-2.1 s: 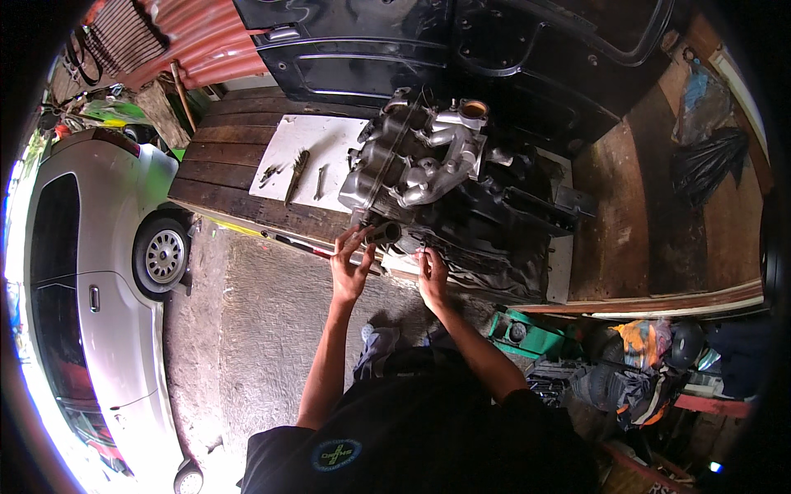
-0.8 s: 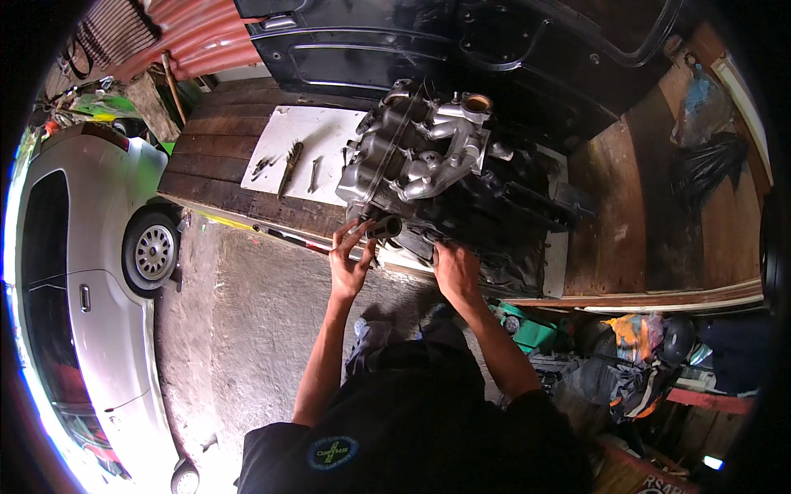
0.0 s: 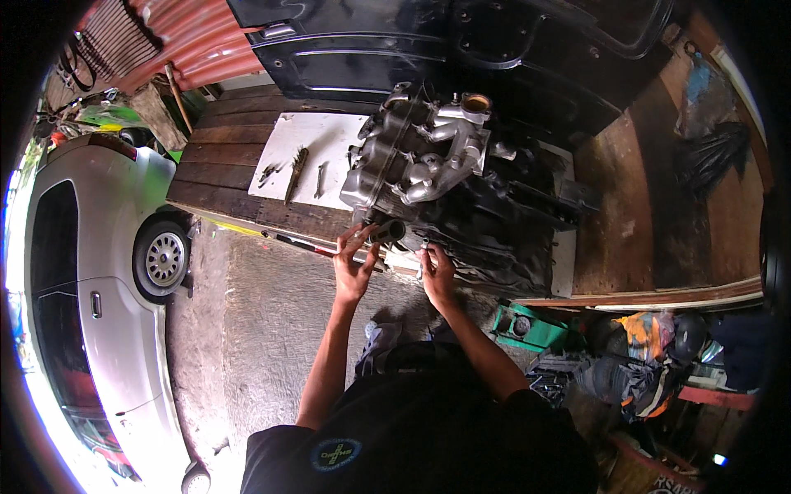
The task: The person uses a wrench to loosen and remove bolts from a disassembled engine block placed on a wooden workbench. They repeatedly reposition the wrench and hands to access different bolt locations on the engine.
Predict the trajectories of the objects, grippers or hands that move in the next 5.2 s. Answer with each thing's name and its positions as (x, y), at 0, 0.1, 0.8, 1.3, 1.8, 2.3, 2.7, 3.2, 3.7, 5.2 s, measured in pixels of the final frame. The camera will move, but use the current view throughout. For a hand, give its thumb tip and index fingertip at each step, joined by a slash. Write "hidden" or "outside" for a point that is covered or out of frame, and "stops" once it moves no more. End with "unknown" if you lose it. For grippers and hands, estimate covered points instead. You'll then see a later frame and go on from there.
silver double-ended ring wrench: (426, 253) (426, 253) (433, 250) (430, 256) (426, 260) (431, 249) (435, 235) (439, 257) (430, 250) (430, 254)
left hand: (377, 247)/(372, 228) (377, 247)/(372, 227) (378, 248)/(373, 228) (377, 247)/(372, 229) (375, 247)/(371, 228) (375, 252)/(367, 227) (382, 254)/(362, 227) (378, 256)/(366, 227) (374, 259)/(366, 226) (371, 263)/(368, 230)
right hand: (423, 251)/(425, 248) (422, 251)/(424, 247) (432, 252)/(436, 250) (436, 258)/(438, 253) (426, 254)/(428, 251) (425, 249)/(427, 247) (441, 249)/(439, 246) (436, 259)/(438, 253) (427, 249)/(425, 244) (425, 251)/(425, 248)

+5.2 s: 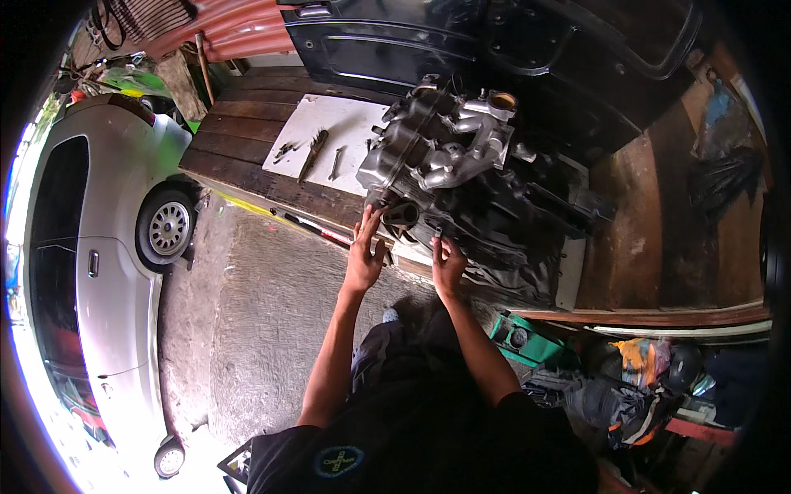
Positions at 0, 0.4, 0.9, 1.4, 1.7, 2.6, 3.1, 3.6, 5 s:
silver double-ended ring wrench: (439, 245) (446, 244) (452, 240) (449, 245) (448, 242) (459, 250) (447, 246) (440, 243) (422, 239)
right hand: (433, 241)/(434, 238) (439, 239)/(437, 252) (463, 243)/(466, 240) (451, 255)/(454, 250) (447, 252)/(451, 246) (459, 250)/(463, 243) (455, 251)/(457, 245) (440, 253)/(444, 246) (426, 239)/(423, 236)

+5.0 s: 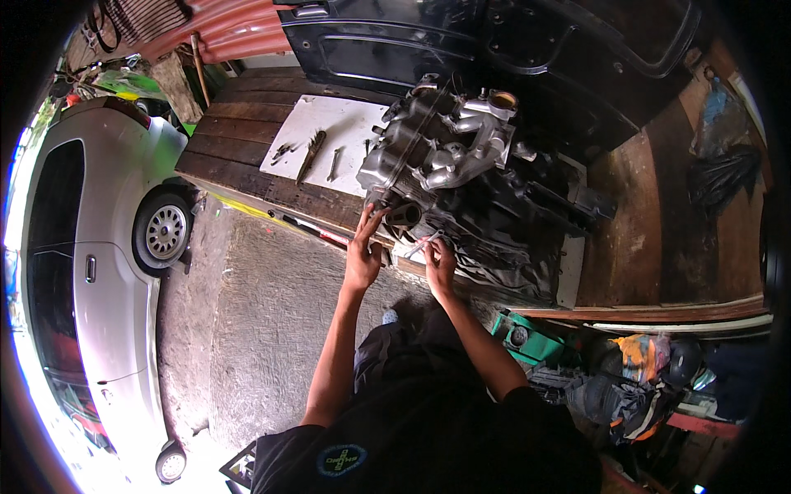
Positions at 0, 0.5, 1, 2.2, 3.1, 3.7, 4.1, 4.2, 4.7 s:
silver double-ended ring wrench: (423, 243) (422, 243) (439, 247) (435, 253) (449, 246) (449, 240) (447, 262) (446, 264) (405, 271)
left hand: (371, 250)/(385, 211) (371, 250)/(384, 211) (372, 248)/(386, 210) (370, 249)/(383, 211) (373, 249)/(386, 212) (371, 248)/(385, 210) (370, 250)/(384, 210) (371, 251)/(385, 211) (371, 290)/(371, 271)
right hand: (427, 243)/(424, 240) (426, 242)/(424, 238) (438, 247)/(438, 243) (434, 248)/(434, 245) (451, 250)/(454, 247) (458, 245)/(459, 240) (453, 267)/(456, 262) (450, 268)/(453, 264) (419, 278)/(418, 272)

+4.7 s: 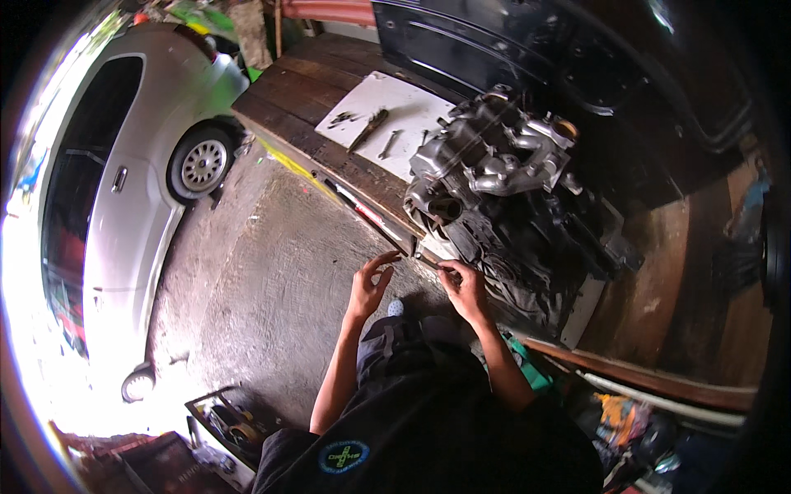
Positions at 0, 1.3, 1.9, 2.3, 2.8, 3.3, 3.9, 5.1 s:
silver double-ended ring wrench: (429, 263) (284, 331) (293, 295) (314, 288) (321, 283) (299, 271) (289, 267) (296, 146)
small dark bolt: hidden hidden hidden (336, 262) (338, 265) (310, 247) (307, 231) (358, 148)
left hand: (392, 271)/(397, 253) (265, 328)/(274, 328) (282, 291)/(288, 293) (304, 285)/(309, 287) (312, 281)/(317, 281) (288, 266)/(295, 268) (270, 255)/(280, 260) (290, 134)/(294, 141)
right hand: (440, 273)/(441, 267) (322, 311)/(323, 310) (327, 270)/(328, 271) (338, 271)/(339, 265) (336, 266)/(337, 264) (306, 247)/(307, 245) (301, 232)/(301, 231) (352, 147)/(355, 145)

